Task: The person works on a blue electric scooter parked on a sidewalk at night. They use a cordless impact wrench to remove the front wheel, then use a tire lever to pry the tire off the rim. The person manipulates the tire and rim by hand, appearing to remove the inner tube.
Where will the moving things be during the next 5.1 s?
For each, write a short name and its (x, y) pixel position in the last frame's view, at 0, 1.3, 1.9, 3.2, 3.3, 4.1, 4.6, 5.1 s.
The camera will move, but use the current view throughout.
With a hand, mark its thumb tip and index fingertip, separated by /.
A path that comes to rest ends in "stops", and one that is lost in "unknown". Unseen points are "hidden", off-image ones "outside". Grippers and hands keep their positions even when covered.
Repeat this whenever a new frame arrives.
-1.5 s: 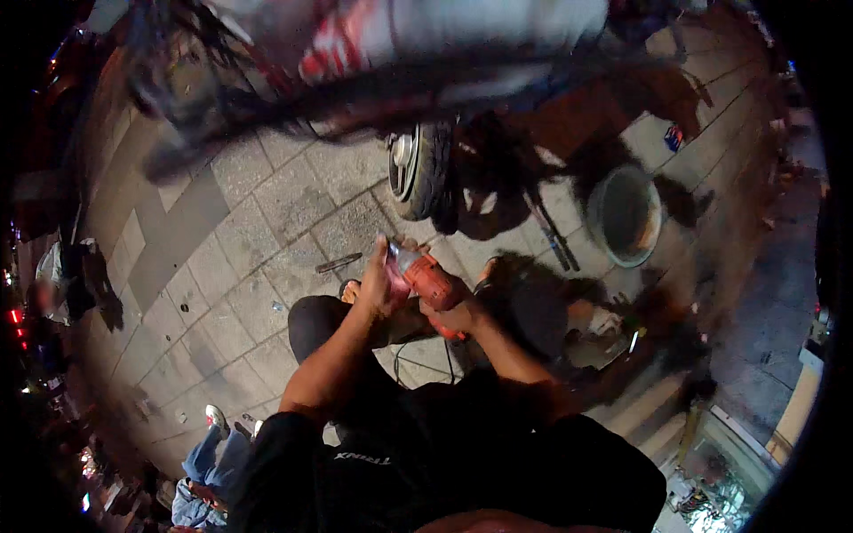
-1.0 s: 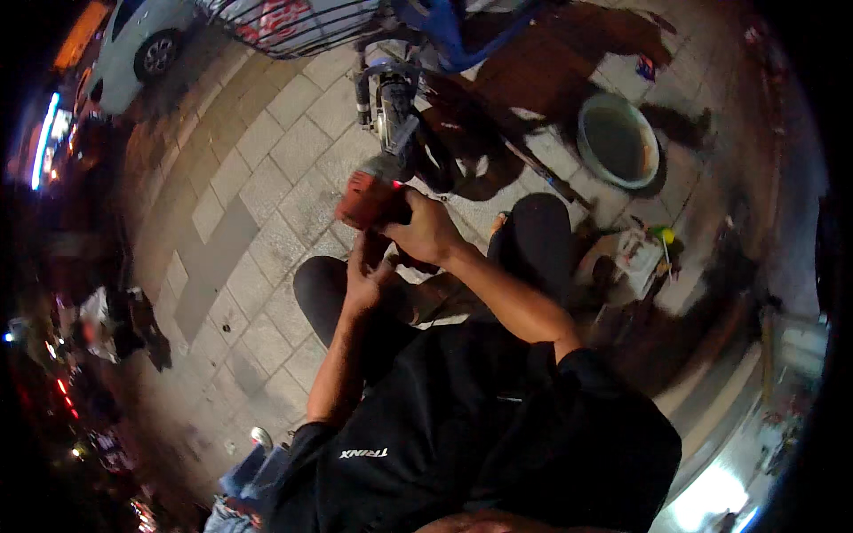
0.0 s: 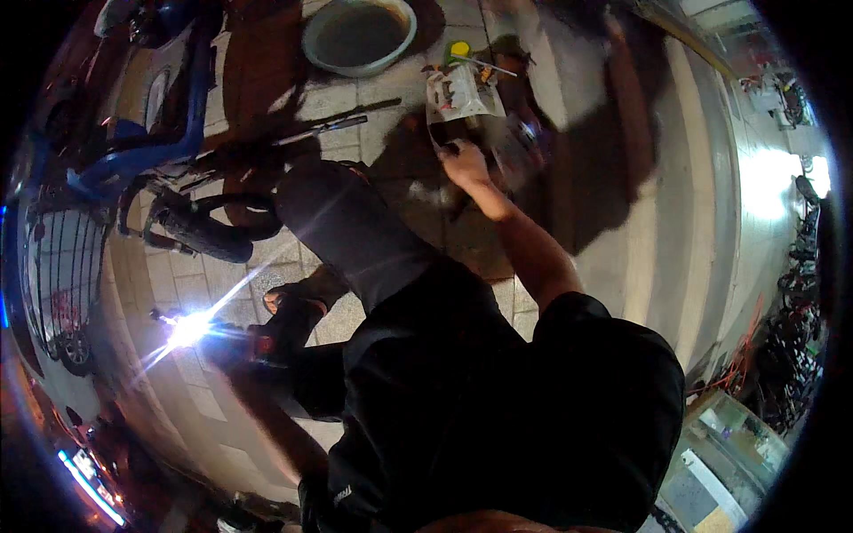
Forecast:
orange cordless impact wrench: (220, 338) (197, 352) (198, 352) (212, 350) (210, 351) (207, 339) stops
orange-handled pliers: hidden hidden hidden (315, 250) (308, 238) (271, 219) (262, 219) (254, 216)
left hand: (215, 337)/(222, 338) (191, 345)/(187, 342) (192, 345)/(190, 341) (196, 344)/(202, 348) (196, 345)/(198, 351) (187, 337)/(194, 336) (188, 336)/(196, 336) (188, 343)/(197, 341)
right hand: (437, 149)/(444, 144) (469, 202)/(475, 196) (461, 102)/(468, 102) (278, 229)/(292, 237) (298, 248)/(306, 249) (265, 223)/(270, 219) (245, 221)/(249, 225) (240, 221)/(241, 225)

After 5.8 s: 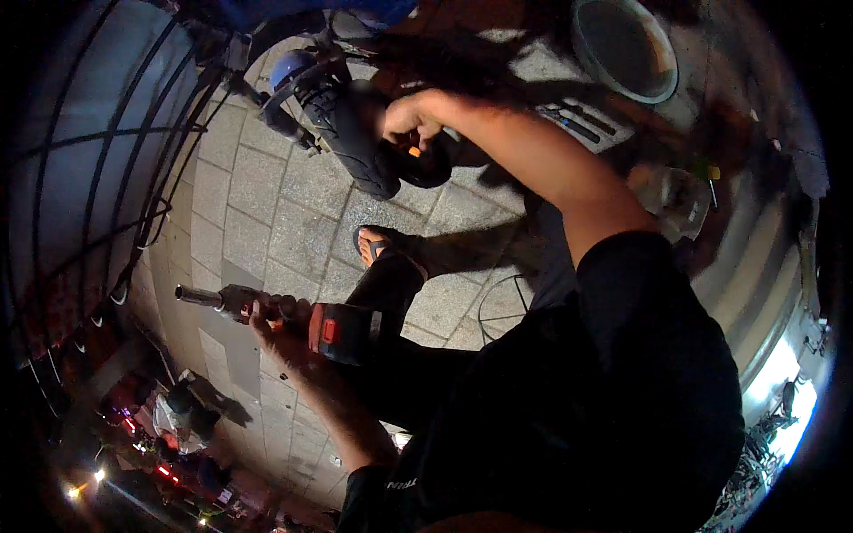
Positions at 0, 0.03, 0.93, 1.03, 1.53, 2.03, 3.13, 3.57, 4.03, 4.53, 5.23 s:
orange cordless impact wrench: (280, 314) (278, 315) (291, 318) (291, 320) (288, 311) (253, 310) (276, 214) stops
orange-handled pliers: (408, 145) (412, 147) (413, 167) (416, 161) (418, 145) (400, 176) (414, 172) (404, 178) (404, 176) (398, 181) (405, 176)
left hand: (256, 306)/(267, 308) (256, 307)/(267, 308) (263, 306)/(277, 309) (264, 308)/(276, 308) (265, 297)/(269, 303) (251, 280)/(263, 290) (301, 203)/(295, 204) (299, 200)/(284, 203) (304, 192)/(292, 193) (304, 195)/(295, 201) (302, 201)/(291, 207)
right hand: (384, 145)/(387, 145) (386, 148)/(388, 147) (389, 175)/(388, 158) (387, 161)/(385, 137) (383, 135)/(387, 145) (378, 141)/(379, 150) (404, 126)/(398, 137) (394, 127)/(393, 139) (403, 128)/(395, 140) (399, 135)/(391, 145) (405, 130)/(397, 141)

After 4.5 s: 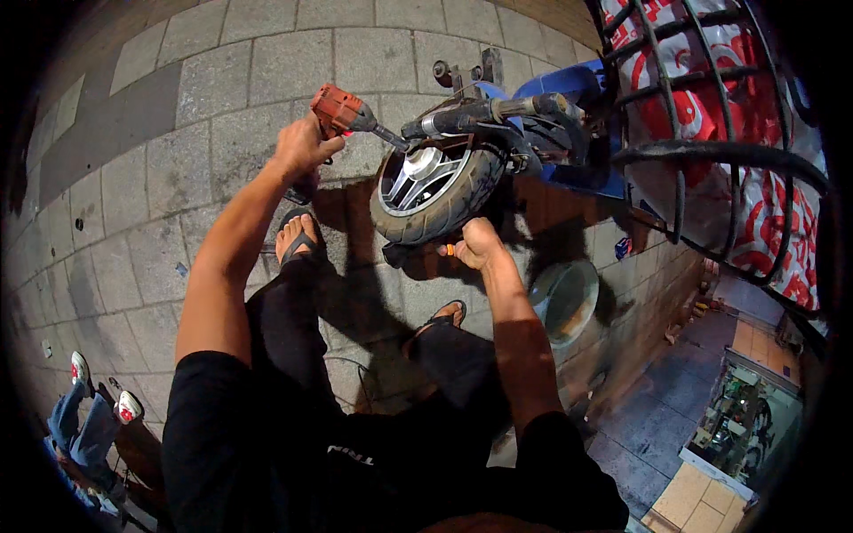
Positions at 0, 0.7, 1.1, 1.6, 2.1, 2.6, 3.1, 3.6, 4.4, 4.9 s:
orange cordless impact wrench: (333, 120) (329, 119) (329, 120) (268, 153) (236, 200) stops
orange-handled pliers: (452, 248) (454, 248) (456, 248) (454, 249) (449, 245) (452, 254) (448, 317) (477, 315) (534, 309) (534, 309)
scooter wheel with black tire and silver rim: (432, 181) (432, 181) (432, 181) (432, 181) (432, 181) (432, 181) (441, 182) (414, 145) (413, 138) (413, 137)
left hand: (339, 141)/(321, 131) (336, 143)/(315, 129) (335, 143)/(318, 130) (285, 160)/(271, 163) (294, 156)/(295, 136) (330, 184)/(327, 168) (433, 258)/(414, 207) (420, 205)/(405, 154) (419, 187)/(416, 145) (419, 188)/(414, 143)
right hand: (452, 214)/(439, 210) (455, 215)/(440, 211) (454, 216)/(440, 214) (458, 213)/(443, 215) (458, 206)/(444, 211) (457, 222)/(446, 219) (398, 289)/(407, 291) (413, 216)/(417, 209) (388, 165)/(378, 165) (413, 171)/(402, 174)

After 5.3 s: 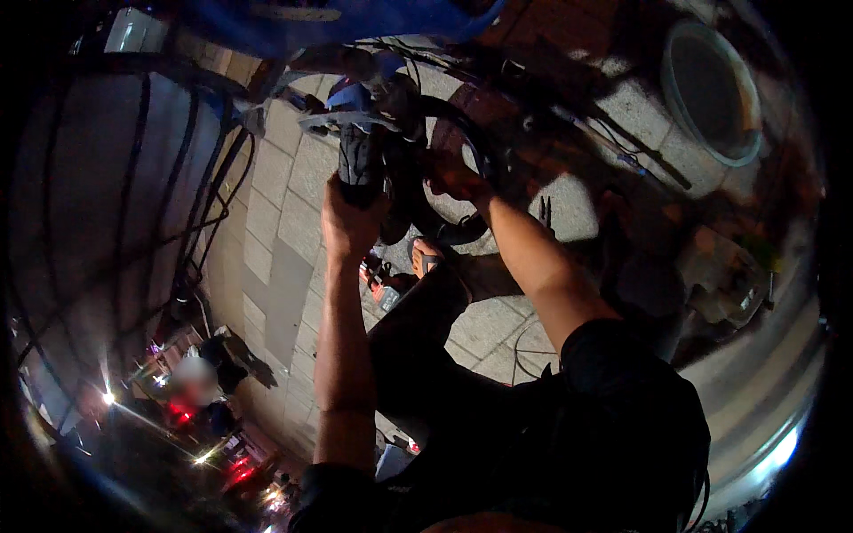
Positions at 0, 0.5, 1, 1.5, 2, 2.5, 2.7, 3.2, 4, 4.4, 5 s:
scooter wheel with black tire and silver rim: (360, 160) (360, 159) (360, 160) (362, 157) (359, 156) (353, 160) (353, 162) (354, 162) (378, 192) (379, 223) (395, 228)
black rubber inner tube: (446, 171) (446, 171) (446, 171) (446, 171) (446, 171) (446, 171) (446, 171) (446, 171) (446, 171) (446, 171) (484, 194)
long metal axle bolt: hidden hidden hidden hidden (439, 151) (450, 152) (448, 152) (495, 159) (443, 204) (467, 213) (498, 225)
round black drum brake plate: hidden hidden hidden hidden hidden hidden hidden hidden (416, 194) (409, 203) (463, 202)
left hand: (382, 196)/(350, 175) (386, 191)/(360, 176) (384, 193)/(354, 167) (379, 194)/(353, 163) (376, 193)/(348, 165) (367, 200)/(346, 174) (369, 201)/(345, 176) (369, 201)/(347, 173) (389, 234)/(375, 225) (388, 236)/(385, 236) (383, 254)/(379, 249)
right hand: (415, 157)/(412, 165) (432, 152)/(432, 157) (424, 167)/(424, 164) (429, 167)/(428, 162) (439, 155)/(436, 163) (457, 157)/(462, 166) (453, 167)/(461, 162) (518, 164)/(521, 160) (429, 207)/(445, 201) (429, 189)/(425, 181) (495, 209)/(486, 198)

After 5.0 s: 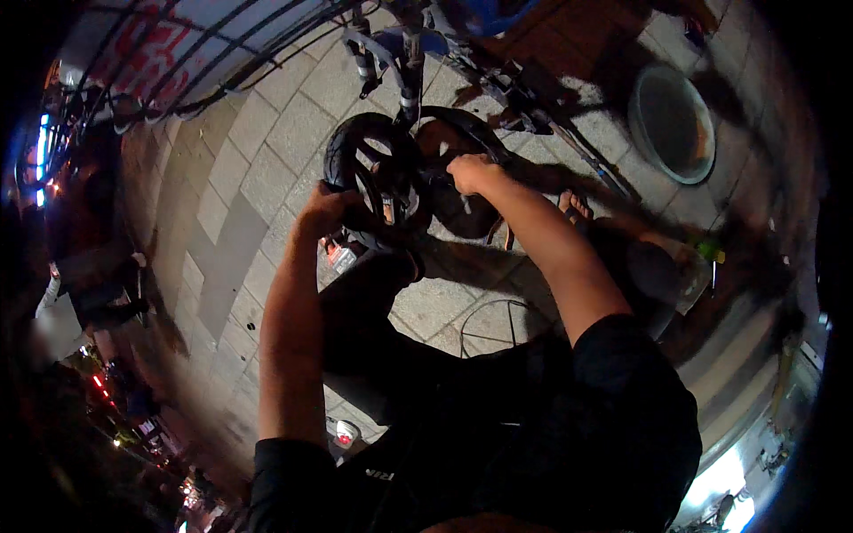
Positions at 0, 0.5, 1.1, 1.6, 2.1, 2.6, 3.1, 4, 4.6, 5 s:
scooter wheel with black tire and silver rim: (376, 177) (364, 179) (355, 182) (346, 187) (331, 197) (333, 195) (333, 189) (325, 206) (335, 219) (419, 260)
black rubber inner tube: (460, 167) (451, 171) (450, 163) (450, 163) (482, 148) (481, 171) (481, 171) (473, 173) stops
round black drum brake plate: (437, 173) (421, 145) (418, 153) (415, 160) (489, 166) (438, 169) (445, 165) (445, 138) stops
left hand: (360, 198)/(354, 196) (349, 198)/(346, 194) (339, 203)/(332, 195) (331, 191)/(328, 200) (320, 195)/(317, 208) (320, 194)/(320, 201) (322, 198)/(322, 201) (305, 206)/(303, 219) (313, 234)/(303, 228) (445, 270)/(429, 252)
right hand: (467, 183)/(458, 175) (445, 151)/(445, 140) (368, 188)/(382, 199) (390, 182)/(421, 179) (468, 177)/(509, 167) (414, 192)/(454, 176) (425, 186)/(464, 172) (436, 192)/(451, 182) (419, 238)/(421, 222) (443, 310)/(449, 273)

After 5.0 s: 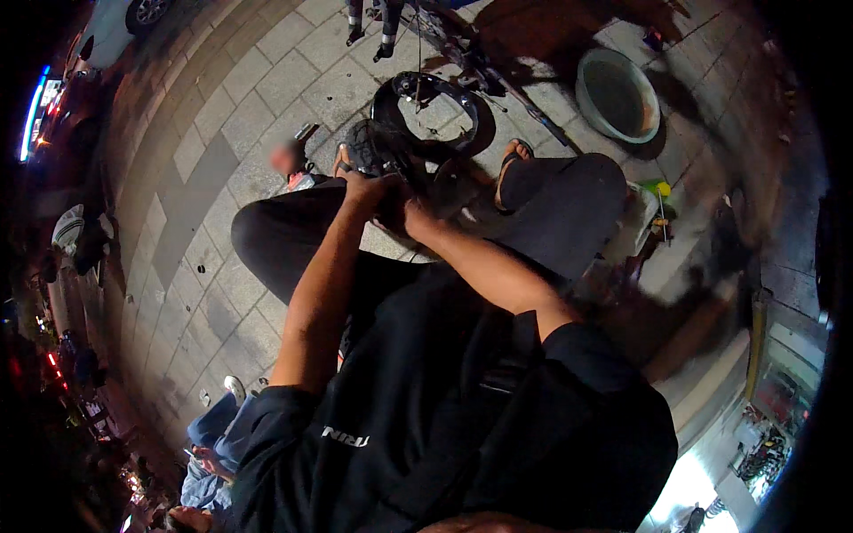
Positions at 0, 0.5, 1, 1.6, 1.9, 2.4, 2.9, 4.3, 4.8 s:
scooter wheel with black tire and silver rim: (373, 163) (397, 156) (431, 155) (431, 153) (431, 160) (429, 164) (421, 162) (435, 159) (379, 165)
left hand: (395, 172)/(383, 159) (417, 173)/(418, 179) (441, 219)/(440, 211) (435, 220)/(437, 210) (429, 185)/(426, 180) (454, 184)/(443, 185) (434, 182)/(425, 182) (459, 164)/(453, 171) (409, 184)/(405, 184)
right hand: (389, 216)/(400, 182) (428, 185)/(435, 159) (463, 170)/(488, 144) (459, 160)/(483, 141) (440, 167)/(473, 141) (446, 168)/(463, 149) (430, 163)/(440, 146) (457, 156)/(478, 136) (390, 181)/(404, 147)

